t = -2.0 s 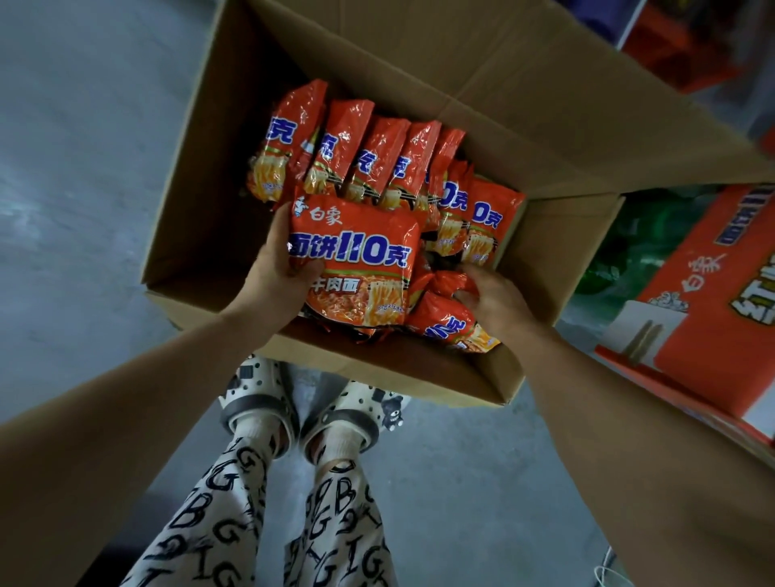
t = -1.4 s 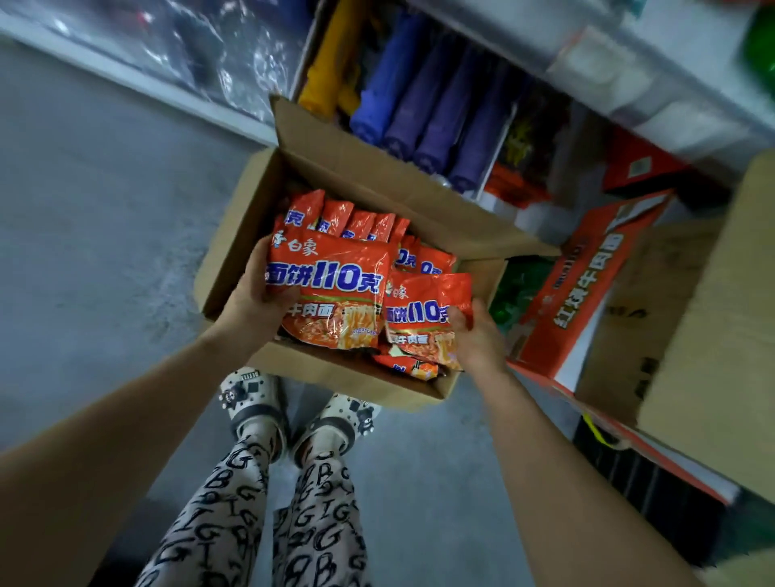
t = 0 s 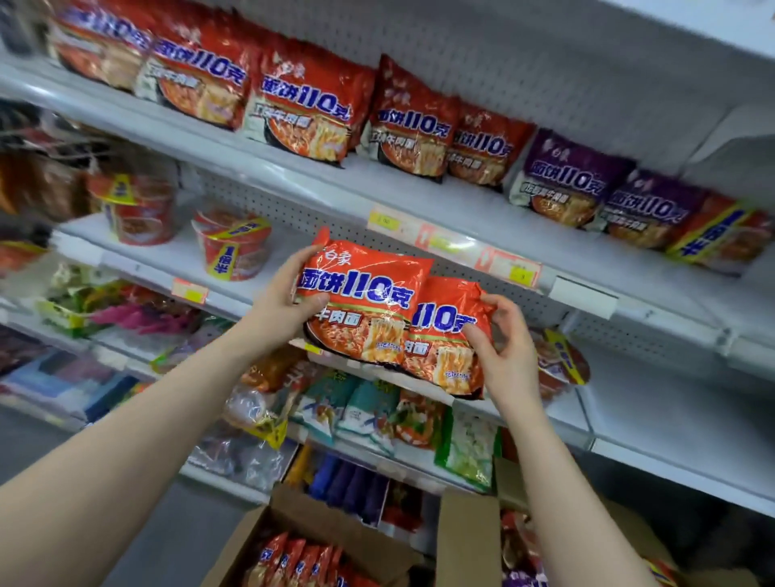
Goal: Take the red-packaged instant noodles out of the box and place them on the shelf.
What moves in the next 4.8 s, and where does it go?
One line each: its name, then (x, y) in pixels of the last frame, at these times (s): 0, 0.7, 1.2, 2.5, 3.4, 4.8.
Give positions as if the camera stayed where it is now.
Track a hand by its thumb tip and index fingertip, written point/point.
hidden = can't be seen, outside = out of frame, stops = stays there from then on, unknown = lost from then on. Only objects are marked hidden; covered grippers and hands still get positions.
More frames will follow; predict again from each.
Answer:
red instant noodle packet: (361, 303) (365, 141) (355, 58) (410, 136) (410, 149) (407, 152)
red instant noodle packet: (441, 335) (475, 178) (421, 137) hidden hidden hidden
left hand: (327, 296)/(323, 250) (325, 134)/(315, 77) (323, 48)/outside (385, 146)/(396, 87) (429, 89)/(419, 79) (431, 113)/(421, 90)
right hand: (468, 326)/(480, 300) (514, 170)/(534, 142) (450, 132)/(464, 105) (427, 140)/(464, 119) (458, 80)/(454, 80) (460, 78)/(452, 63)

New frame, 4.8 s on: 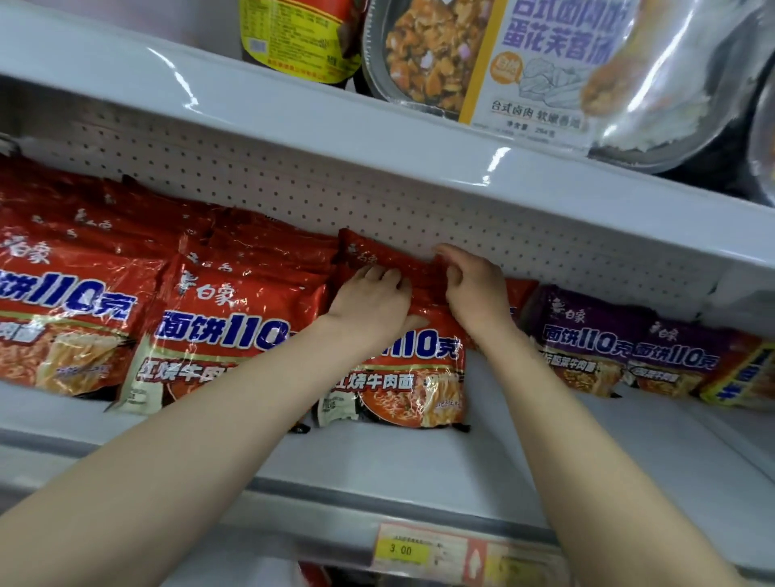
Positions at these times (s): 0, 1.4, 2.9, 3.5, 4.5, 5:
red instant noodle packet: (397, 363) (392, 330) (392, 342) (396, 336) (387, 338) (387, 338)
left hand: (427, 318)/(403, 278) (376, 338)/(389, 284) (389, 364)/(397, 276) (387, 357)/(395, 263) (178, 395)/(217, 321) (160, 374)/(211, 296)
right hand: (455, 264)/(438, 243) (387, 358)/(431, 277) (428, 248)/(423, 251) (437, 292)/(435, 266) (255, 418)/(273, 334) (246, 389)/(274, 308)

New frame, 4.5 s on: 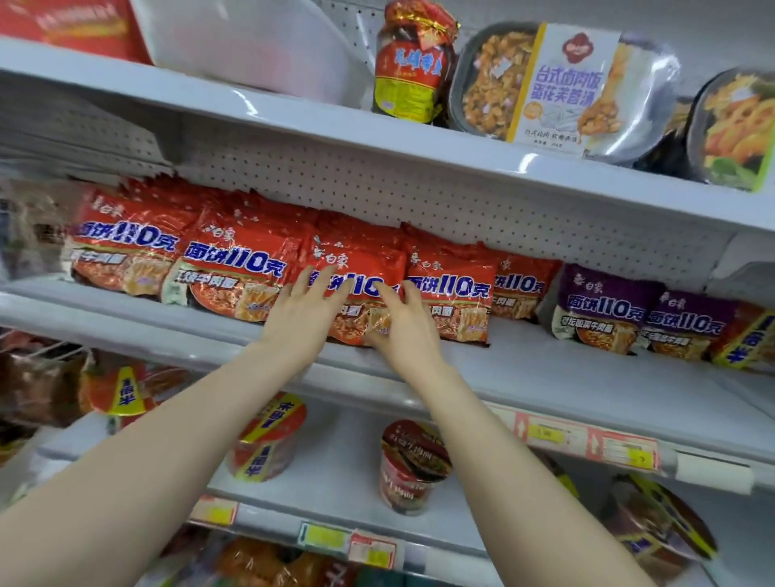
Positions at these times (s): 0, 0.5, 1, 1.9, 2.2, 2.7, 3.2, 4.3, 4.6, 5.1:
red instant noodle packet: (351, 294) (345, 282) (342, 284) (385, 332) stops
left hand: (321, 317)/(346, 270) (304, 308)/(337, 258) (314, 315)/(337, 274) (448, 513)/(435, 479) outside outside outside outside outside outside
right hand: (369, 332)/(379, 279) (356, 320)/(374, 267) (373, 320)/(379, 277) (471, 552)/(461, 505) outside outside outside outside outside outside

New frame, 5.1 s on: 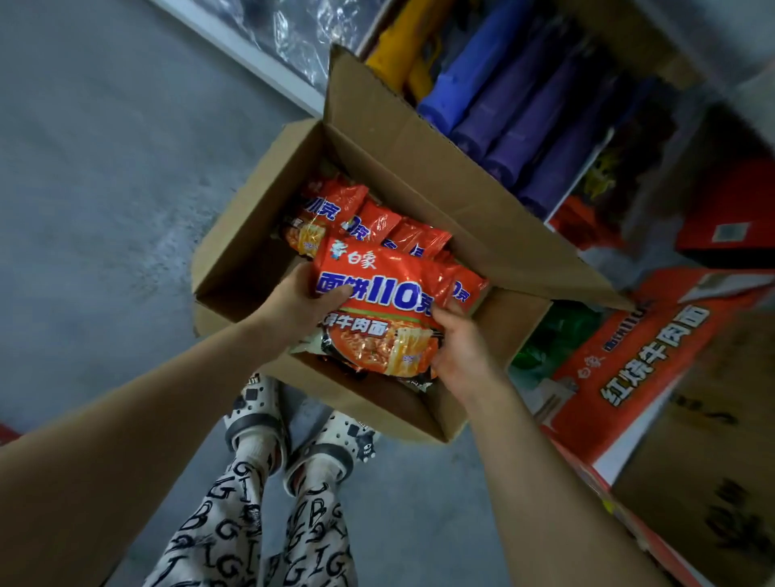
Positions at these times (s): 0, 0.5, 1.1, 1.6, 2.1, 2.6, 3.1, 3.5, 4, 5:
red instant noodle packet: (378, 307) (326, 291) (321, 280) (324, 282) (333, 291) (310, 440) hidden hidden hidden hidden
red instant noodle packet: (426, 242) (420, 260) (416, 259) (413, 260) (446, 287) (661, 319) hidden hidden hidden hidden
left hand: (353, 284)/(335, 269) (302, 279)/(283, 260) (299, 269)/(284, 252) (304, 274)/(280, 225) (304, 286)/(271, 225) (180, 335)/(39, 14) unknown
right hand: (425, 305)/(421, 288) (422, 266)/(448, 245) (394, 261)/(433, 240) (420, 267)/(443, 231) (482, 307)/(488, 276) (761, 398)/outside unknown

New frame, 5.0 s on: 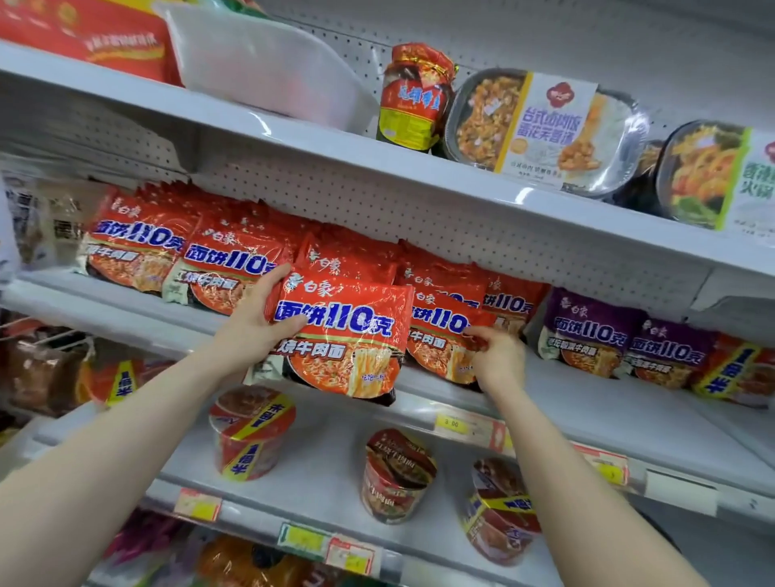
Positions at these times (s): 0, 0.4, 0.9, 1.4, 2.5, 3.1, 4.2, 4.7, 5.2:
red instant noodle packet: (339, 335) (386, 329) (446, 317) (444, 339) (445, 327) (482, 349) hidden hidden hidden
red instant noodle packet: (443, 333) (444, 321) (446, 305) (447, 286) hidden hidden hidden hidden hidden
left hand: (306, 318)/(293, 264) (357, 310)/(348, 256) (423, 329)/(410, 252) (429, 346)/(419, 281) (419, 348)/(430, 306) (458, 430)/(458, 389) outside outside outside
right hand: (472, 358)/(463, 329) (432, 304)/(464, 279) (463, 322)/(511, 281) (458, 341)/(490, 296) (433, 350)/(449, 312) (501, 437)/(498, 397) outside outside outside

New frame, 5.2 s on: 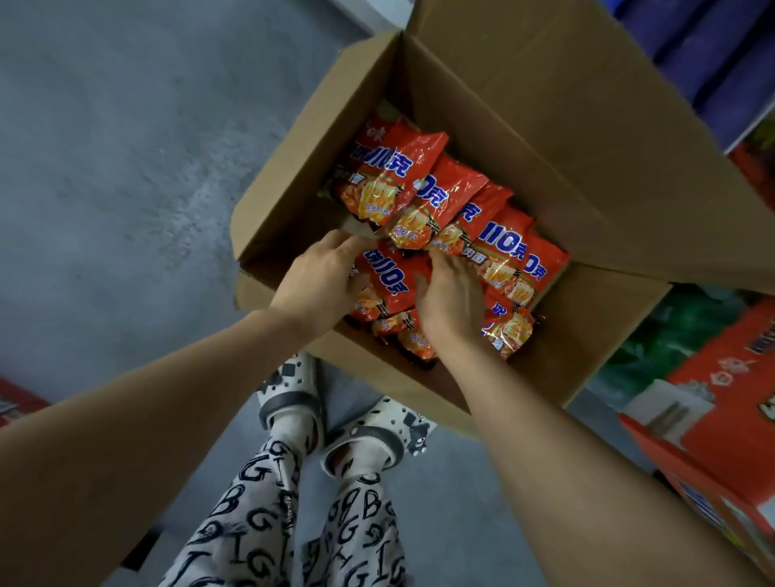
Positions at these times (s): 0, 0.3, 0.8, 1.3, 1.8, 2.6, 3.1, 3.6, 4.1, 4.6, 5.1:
red instant noodle packet: (387, 281) (374, 281) (389, 291) (453, 309) (349, 232) (343, 242) (346, 248) (440, 287) hidden hidden hidden
red instant noodle packet: (400, 321) (400, 321) (400, 321) (400, 321) (400, 321) (408, 288) (424, 295) (646, 346) hidden hidden hidden
left hand: (367, 271)/(375, 234) (349, 273)/(355, 242) (355, 270)/(361, 232) (430, 302)/(433, 207) (336, 238)/(300, 167) (329, 250)/(308, 180) (328, 253)/(312, 183) (391, 279)/(372, 147) unknown
right hand: (420, 273)/(435, 247) (397, 260)/(424, 264) (402, 272)/(434, 266) (482, 275)/(497, 251) (470, 279)/(488, 259) (414, 285)/(441, 267) (416, 293)/(453, 270) (565, 342)/(621, 283) unknown

